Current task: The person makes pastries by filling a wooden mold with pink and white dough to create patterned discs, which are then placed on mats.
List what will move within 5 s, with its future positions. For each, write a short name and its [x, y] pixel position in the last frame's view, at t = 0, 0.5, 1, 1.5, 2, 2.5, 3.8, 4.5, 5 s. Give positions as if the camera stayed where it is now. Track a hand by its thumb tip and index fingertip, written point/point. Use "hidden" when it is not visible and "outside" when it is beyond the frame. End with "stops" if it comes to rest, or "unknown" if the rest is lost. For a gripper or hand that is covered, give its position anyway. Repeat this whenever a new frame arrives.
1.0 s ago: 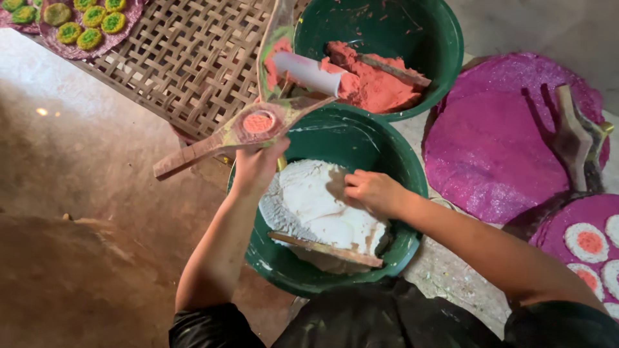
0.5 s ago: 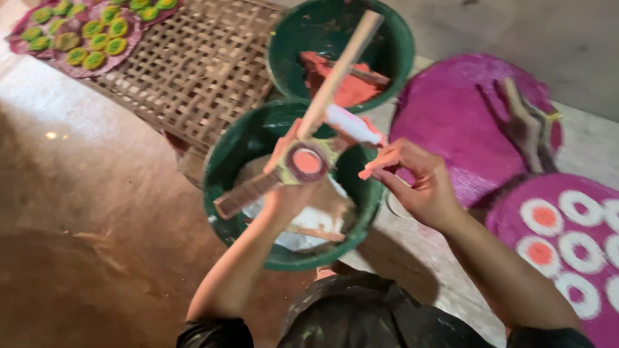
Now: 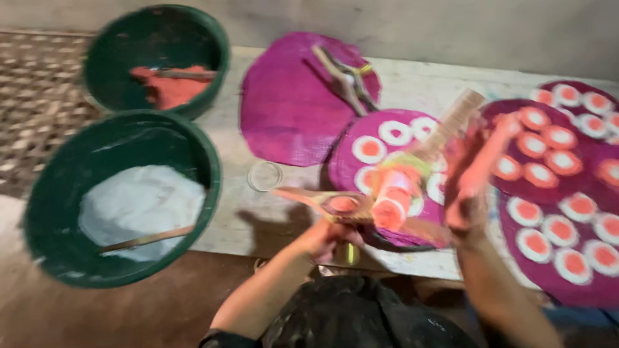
wooden dough press with pink dough: [368, 203] [467, 284] [506, 216] [466, 185] [454, 167] [448, 146] [457, 97] [466, 104] [480, 132]
left hand: [358, 238]/[368, 220] [463, 295]/[457, 280] [481, 250]/[496, 221] [408, 130]/[420, 133] [405, 116]/[417, 119] [400, 98]/[411, 103] [410, 49]/[418, 53] [424, 55]/[432, 64] [434, 85]/[442, 92]
right hand: [455, 190]/[455, 170] [535, 322]/[536, 292] [600, 239]/[519, 256] [499, 204]/[493, 236] [489, 187]/[479, 213] [477, 162]/[476, 191] [484, 111]/[472, 135] [488, 119]/[484, 128] [504, 148]/[504, 167]

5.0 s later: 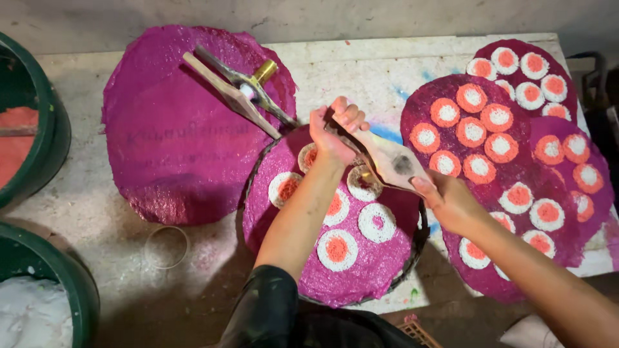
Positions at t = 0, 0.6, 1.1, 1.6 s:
wooden dough press with pink dough: [388, 162] [399, 197] [404, 213] [250, 179]
left hand: [325, 108]/[335, 117] [335, 135]/[345, 145] [341, 154]/[348, 166] [52, 343]/[72, 297]
right hand: [415, 181]/[421, 194] [429, 215]/[426, 235] [433, 232]/[430, 220] [295, 219]/[293, 218]

